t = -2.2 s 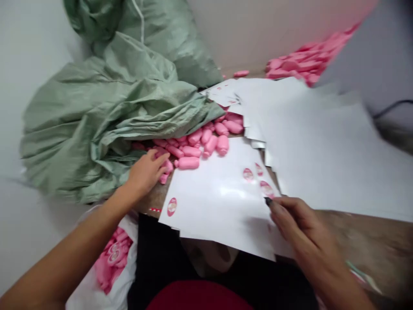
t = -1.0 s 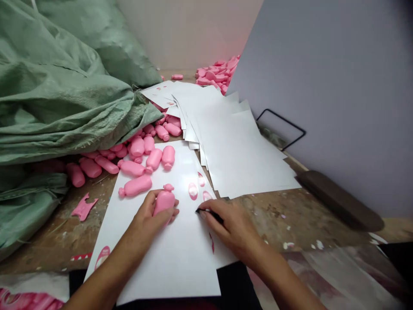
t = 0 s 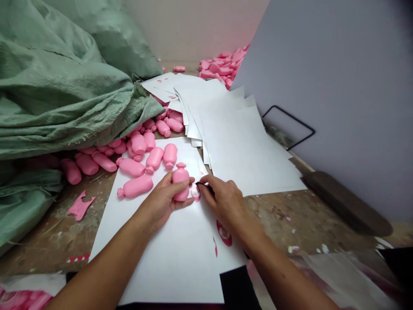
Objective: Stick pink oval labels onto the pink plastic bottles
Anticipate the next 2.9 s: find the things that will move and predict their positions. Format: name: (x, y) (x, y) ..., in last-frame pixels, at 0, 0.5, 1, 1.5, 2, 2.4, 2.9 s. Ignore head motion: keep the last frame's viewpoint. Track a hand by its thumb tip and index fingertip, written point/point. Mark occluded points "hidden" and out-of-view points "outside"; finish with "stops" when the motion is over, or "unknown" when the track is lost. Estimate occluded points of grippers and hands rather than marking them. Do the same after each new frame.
black craft knife: (206, 186) (209, 188) (208, 187) (212, 187) (236, 204) (216, 225) (211, 229)
pink plastic bottle: (181, 183) (180, 183) (180, 183) (176, 182) (175, 180) (183, 230) (182, 237)
pink oval label: (196, 192) (196, 192) (196, 192) (196, 194) (222, 226) outside (188, 299)
left hand: (189, 180)/(189, 175) (189, 179)/(187, 172) (188, 180)/(187, 172) (184, 177)/(184, 174) (182, 178)/(182, 174) (172, 204)/(189, 203) (167, 209)/(191, 209)
right hand: (203, 184)/(200, 187) (205, 184)/(204, 189) (205, 185)/(203, 189) (203, 185)/(200, 183) (215, 208)/(218, 207) (198, 231)/(204, 220) (193, 230)/(198, 225)

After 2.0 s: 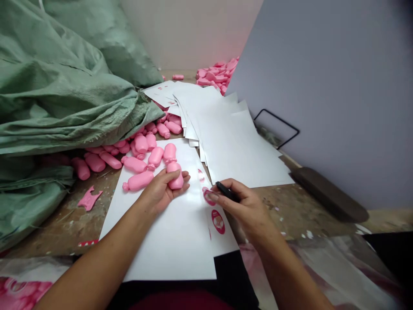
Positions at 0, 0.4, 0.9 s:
black craft knife: (226, 191) (208, 205) (204, 208)
pink plastic bottle: (174, 175) (181, 213) (180, 219)
pink oval label: (209, 196) (190, 226) (185, 227)
left hand: (181, 172)/(180, 169) (172, 191)/(186, 191) (168, 195)/(188, 197)
right hand: (208, 194)/(211, 195) (193, 210)/(198, 203) (189, 210)/(193, 206)

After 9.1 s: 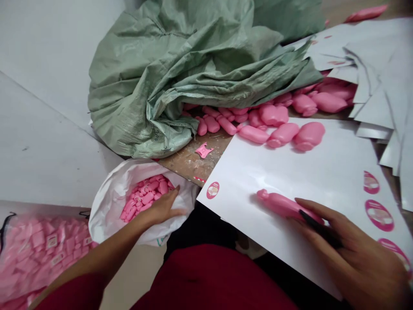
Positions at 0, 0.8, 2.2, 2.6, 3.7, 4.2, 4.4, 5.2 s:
black craft knife: (319, 228) (349, 225) hidden outside (287, 207) (288, 209) (286, 206) hidden
pink plastic bottle: (287, 208) (298, 199) (250, 156) (216, 155) (263, 169) (262, 169) (267, 169) (279, 188)
pink oval label: hidden hidden hidden (261, 208) (261, 208) (261, 208) (261, 208) (308, 214)
white label backing sheet: (300, 183) (300, 183) hidden (301, 196) (337, 182) stops
white plastic bag of labelled pink bottles: (141, 202) (143, 210) (155, 196) stops
left hand: (182, 212)/(182, 196) (169, 227)/(177, 215) (257, 150)/(254, 145) (228, 148)/(224, 144) (273, 166)/(272, 160) (272, 166)/(271, 161) (276, 164)/(275, 160) unknown
right hand: (298, 222)/(296, 202) (321, 216)/(315, 198) unknown

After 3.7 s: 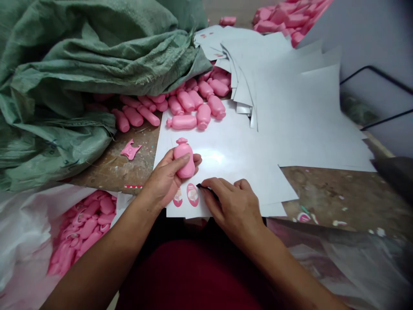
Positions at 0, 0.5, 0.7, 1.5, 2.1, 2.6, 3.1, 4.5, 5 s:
black craft knife: (206, 188) (208, 189) (207, 186) hidden hidden hidden hidden (238, 203) (388, 176)
pink plastic bottle: (184, 159) (183, 160) (186, 159) (195, 176) (205, 193) (204, 194) (205, 195) hidden hidden
pink oval label: (192, 195) (192, 195) (192, 195) (213, 198) (211, 203) (208, 200) (209, 198) hidden hidden
white label backing sheet: (226, 159) (226, 159) (226, 159) (226, 159) (226, 159) (226, 159) (226, 159) (228, 165) (376, 99)
right hand: (206, 186)/(202, 188) (209, 186)/(203, 187) (206, 186)/(200, 186) (223, 192)/(236, 196) (220, 191)/(219, 198) (216, 188)/(220, 197) (215, 186)/(220, 196) (228, 205)/(222, 202) unknown

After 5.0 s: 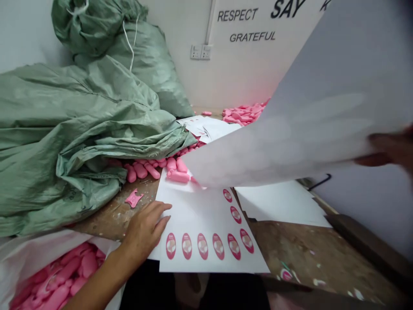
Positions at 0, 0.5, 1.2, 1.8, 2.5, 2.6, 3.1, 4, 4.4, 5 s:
black craft knife: (306, 232) outside (284, 202) (290, 218) (216, 240) (216, 241) (215, 239) stops
pink plastic bottle: hidden (183, 171) (167, 179) (184, 211) (189, 216) stops
white label backing sheet: (278, 182) (378, 129) (256, 165) (256, 172) stops
left hand: (166, 215)/(172, 209) (183, 177)/(183, 171) (170, 184)/(173, 180) (189, 208)/(187, 198) (196, 215)/(192, 206) stops

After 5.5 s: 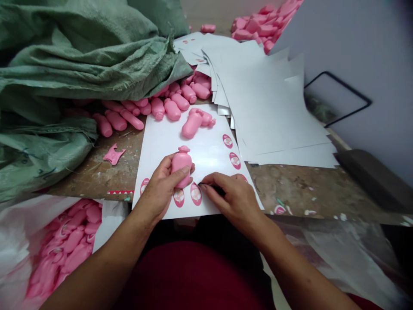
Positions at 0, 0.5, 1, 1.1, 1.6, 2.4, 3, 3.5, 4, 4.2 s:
black craft knife: (209, 186) (211, 191) hidden hidden hidden hidden (227, 179) (229, 177) (207, 177) (208, 182)
pink plastic bottle: (181, 169) (182, 168) (187, 178) (193, 182) (195, 188) (194, 188) (199, 190) (174, 199) hidden hidden
pink oval label: (196, 194) (196, 193) (205, 191) (203, 192) (198, 193) (197, 190) (202, 194) (175, 202) hidden hidden
left hand: (191, 166)/(185, 156) (191, 166)/(185, 155) (194, 168)/(193, 158) (188, 164)/(198, 161) (177, 165)/(201, 166) (183, 167)/(198, 165) (216, 210)/(209, 172) (170, 190)/(179, 184) (108, 146)/(113, 140) (113, 125)/(109, 123)
right hand: (204, 184)/(203, 187) (202, 187)/(205, 189) (213, 182)/(215, 189) (210, 183)/(212, 190) (204, 184)/(211, 193) (202, 180)/(210, 190) (209, 180)/(215, 175) (214, 177)/(218, 177) (205, 180)/(202, 179) (200, 184)/(199, 183)

